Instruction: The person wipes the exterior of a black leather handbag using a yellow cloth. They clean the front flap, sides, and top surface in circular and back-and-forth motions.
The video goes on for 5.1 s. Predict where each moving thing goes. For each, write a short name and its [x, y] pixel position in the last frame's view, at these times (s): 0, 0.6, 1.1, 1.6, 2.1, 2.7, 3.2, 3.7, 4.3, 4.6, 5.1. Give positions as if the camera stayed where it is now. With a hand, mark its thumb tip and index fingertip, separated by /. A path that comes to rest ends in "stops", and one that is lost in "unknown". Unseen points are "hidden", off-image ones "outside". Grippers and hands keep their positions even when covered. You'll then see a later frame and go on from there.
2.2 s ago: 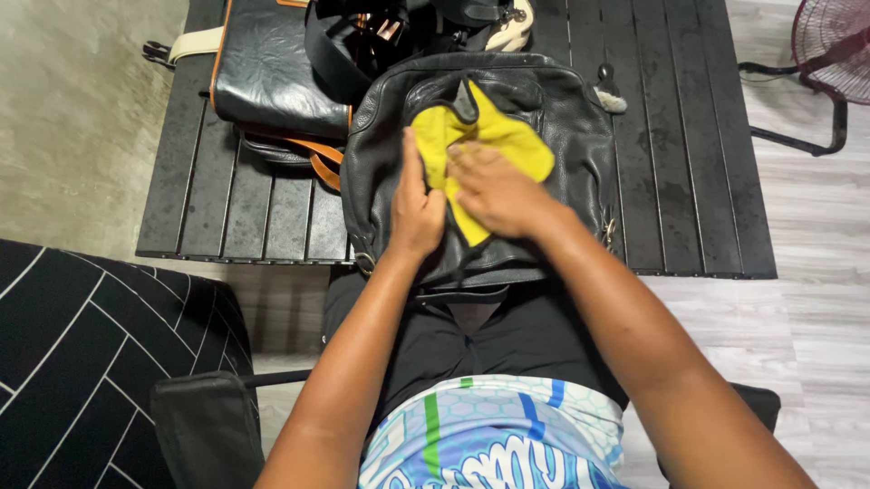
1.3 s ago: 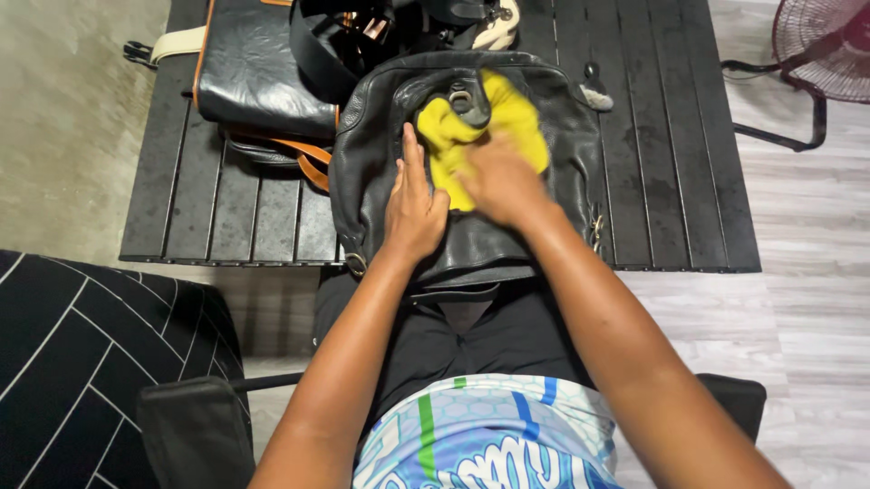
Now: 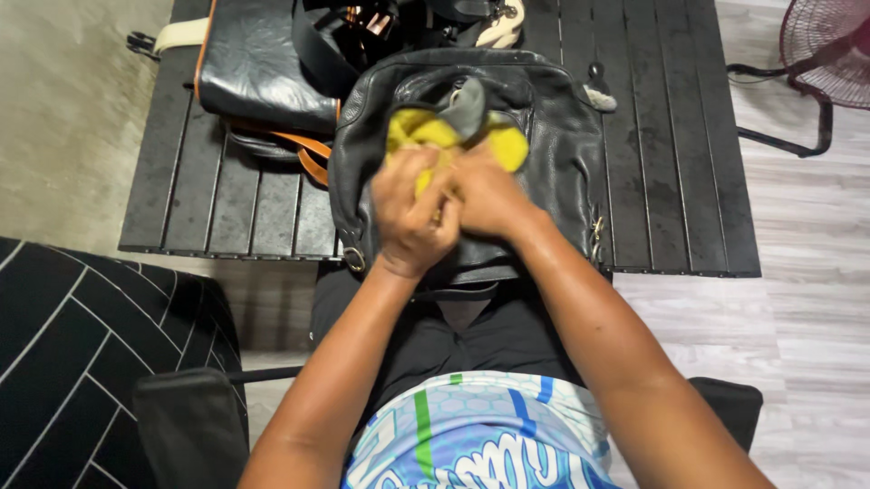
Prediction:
yellow and grey cloth: [454, 139] [421, 159] [426, 156] [418, 183] [408, 176] [428, 172] [461, 148] [474, 138] [444, 182] [450, 182] [454, 167]
left hand: [443, 197]/[445, 170] [467, 177]/[446, 126] [458, 186]/[432, 135] [476, 218]/[456, 168] [439, 179]/[409, 132] [466, 180]/[431, 135] [504, 185]/[511, 135] [510, 179]/[516, 125] [476, 213]/[457, 158] [497, 223]/[479, 167] [504, 206]/[488, 155]
right hand: [447, 196]/[438, 165] [505, 169]/[520, 126] [509, 170]/[523, 128] [510, 171]/[524, 128] [511, 171]/[527, 128] [512, 171]/[528, 129] [516, 175]/[524, 135] [520, 186]/[513, 156] [512, 176]/[524, 135] [514, 174]/[526, 132] [520, 190]/[522, 171]

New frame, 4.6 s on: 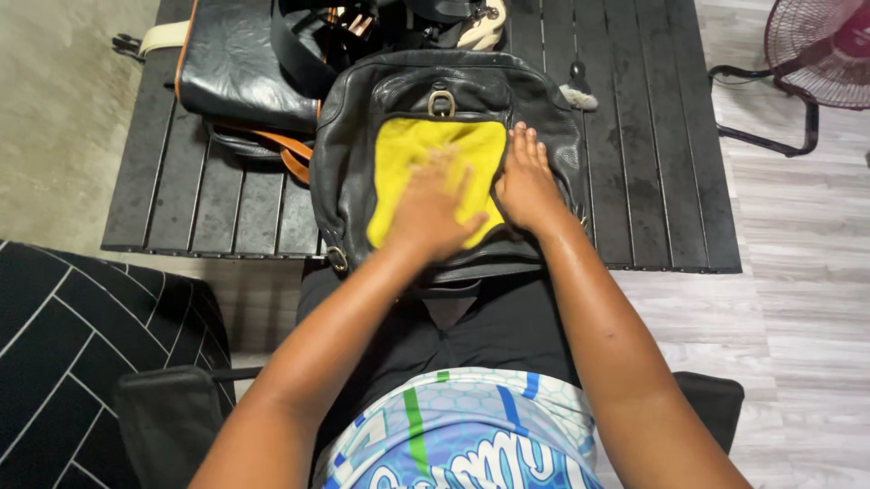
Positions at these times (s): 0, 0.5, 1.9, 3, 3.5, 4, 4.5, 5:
yellow and grey cloth: [436, 179] [441, 165] [440, 185] [576, 158] [505, 120] [472, 131] [488, 125] [464, 123]
black leather handbag: [450, 168] [451, 173] [448, 172] [470, 197] [484, 205] [480, 201] [471, 205] [473, 202]
left hand: [482, 219]/[465, 165] [490, 203]/[474, 154] [467, 222]/[469, 174] [474, 177]/[475, 126] [430, 164]/[418, 111] [387, 144]/[384, 87] [383, 151]/[377, 89] [382, 147]/[374, 89]
right hand: [500, 172]/[513, 131] [507, 188]/[509, 169] [502, 184]/[508, 133] [611, 133]/[604, 122] [457, 128]/[469, 93] [425, 161]/[425, 124] [428, 147]/[430, 101] [433, 148]/[434, 103]

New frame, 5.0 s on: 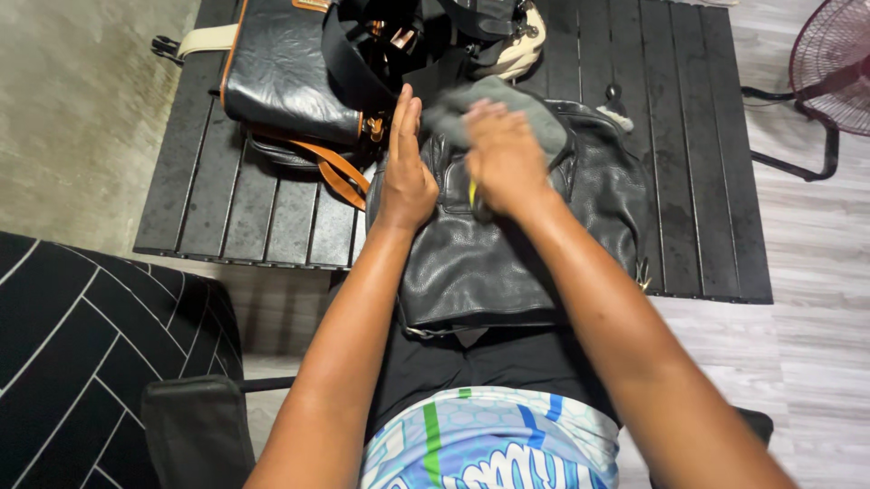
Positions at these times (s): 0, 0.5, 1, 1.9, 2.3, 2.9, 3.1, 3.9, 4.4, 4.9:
yellow and grey cloth: [498, 133] [491, 143] [486, 148] [517, 136] [515, 140] [552, 149] [552, 157] [533, 141] [546, 144] [563, 141]
left hand: [415, 155]/[413, 98] [410, 156]/[407, 95] [410, 162]/[392, 93] [442, 172]/[437, 107] [444, 169]/[443, 110] [476, 181]/[468, 140] [474, 181]/[467, 138] [475, 186]/[445, 105] [476, 184]/[454, 110] [472, 184]/[462, 122]
right hand: [465, 157]/[468, 112] [455, 204]/[447, 164] [434, 204]/[429, 166] [470, 149]/[467, 120] [470, 164]/[466, 131] [504, 158]/[534, 121] [510, 183]/[529, 137] [496, 146]/[492, 109] [508, 148]/[513, 122] [506, 147]/[560, 106]

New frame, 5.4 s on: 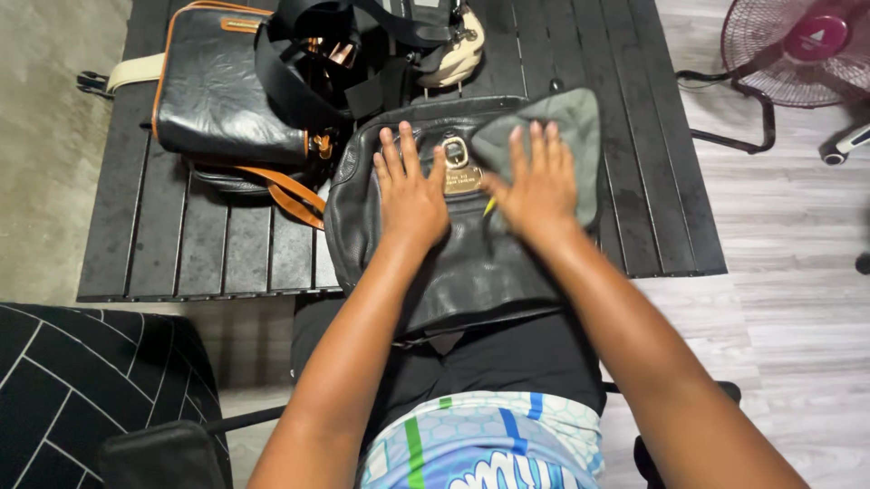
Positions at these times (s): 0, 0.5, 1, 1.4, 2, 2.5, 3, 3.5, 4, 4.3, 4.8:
yellow and grey cloth: [541, 160] [557, 169] [568, 183] [568, 199] [571, 170] [565, 175] [563, 148] [561, 147] [562, 152] [553, 149] [531, 156]
black leather handbag: [465, 217] [470, 213] [473, 211] [472, 212] [474, 214] [473, 213] [474, 204] [477, 203] [474, 200] [473, 200] [465, 199]
left hand: [440, 185]/[440, 142] [471, 213]/[447, 144] [472, 218]/[453, 150] [470, 220]/[451, 150] [466, 224]/[457, 151] [495, 199]/[490, 143] [506, 208]/[493, 158] [506, 207]/[498, 162] [502, 211]/[492, 162] [488, 189]/[450, 144] [462, 198]/[439, 135]
right hand: [477, 182]/[518, 130] [494, 184]/[537, 127] [509, 205]/[546, 141] [510, 207]/[548, 162] [529, 185]/[543, 148] [517, 165]/[532, 133] [501, 138]/[516, 128] [532, 124]/[545, 134] [508, 166]/[541, 112] [501, 150]/[525, 101] [470, 196]/[470, 149]

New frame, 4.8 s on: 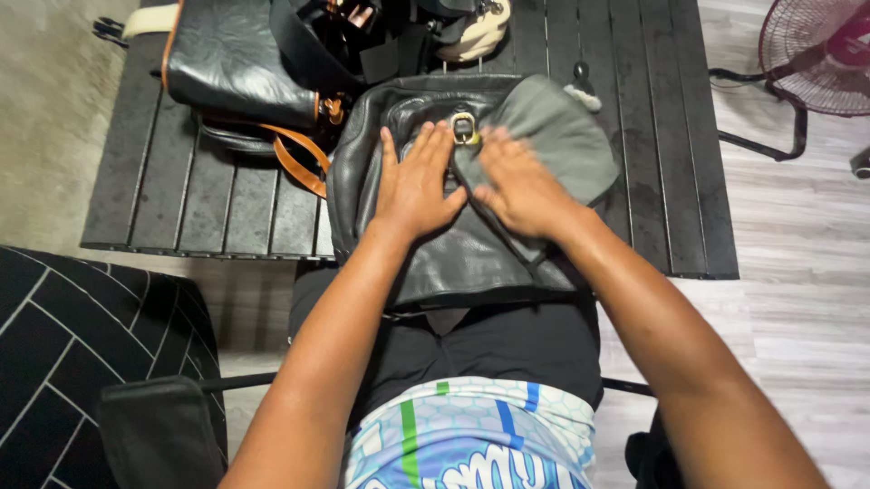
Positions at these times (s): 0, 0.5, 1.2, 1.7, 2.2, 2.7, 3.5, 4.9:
yellow and grey cloth: [538, 155] [540, 169] [526, 189] [536, 163] [523, 145] [482, 125] [485, 120] [461, 183]
left hand: [465, 192]/[447, 127] [468, 196]/[444, 123] [453, 183]/[445, 124] [452, 183]/[443, 123] [454, 186]/[441, 123] [408, 171]/[368, 98] [388, 160]/[366, 101] [393, 148]/[383, 99]
right hand: [474, 191]/[477, 142] [496, 175]/[507, 132] [463, 229]/[470, 176] [497, 169]/[514, 127] [482, 141]/[491, 98] [422, 142]/[419, 102] [421, 132]/[429, 89] [412, 245]/[414, 231]

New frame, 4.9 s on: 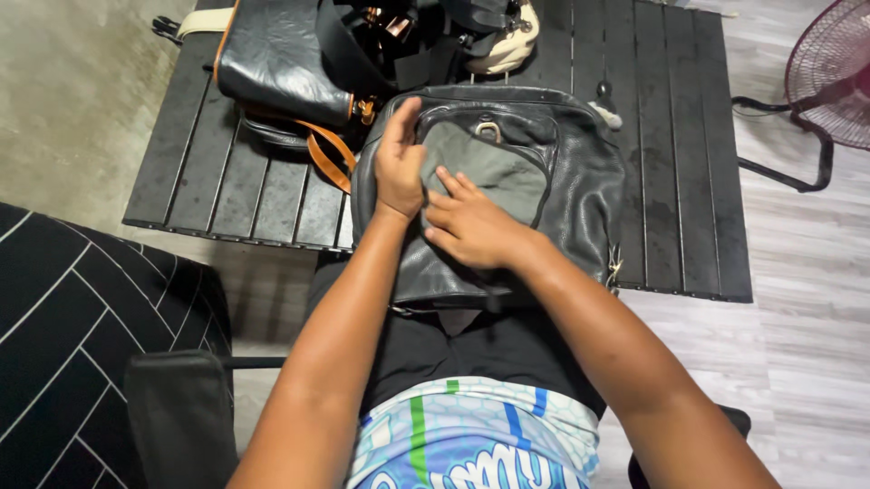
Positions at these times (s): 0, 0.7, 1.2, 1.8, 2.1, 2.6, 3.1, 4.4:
yellow and grey cloth: [481, 182] [452, 168] [452, 174] [425, 202] [402, 173] [408, 182] [443, 197] [465, 184]
left hand: [420, 144]/[414, 98] [482, 183]/[454, 132] [476, 193]/[450, 140] [450, 225]/[416, 169] [448, 180]/[405, 120] [457, 203]/[405, 148] [477, 227]/[432, 164] [481, 213]/[469, 165]
right hand: [431, 237]/[433, 225] [549, 188]/[550, 147] [550, 195]/[542, 154] [549, 197]/[543, 154] [545, 205]/[539, 162] [543, 209]/[538, 165] [545, 208]/[542, 164] [547, 209]/[546, 166]

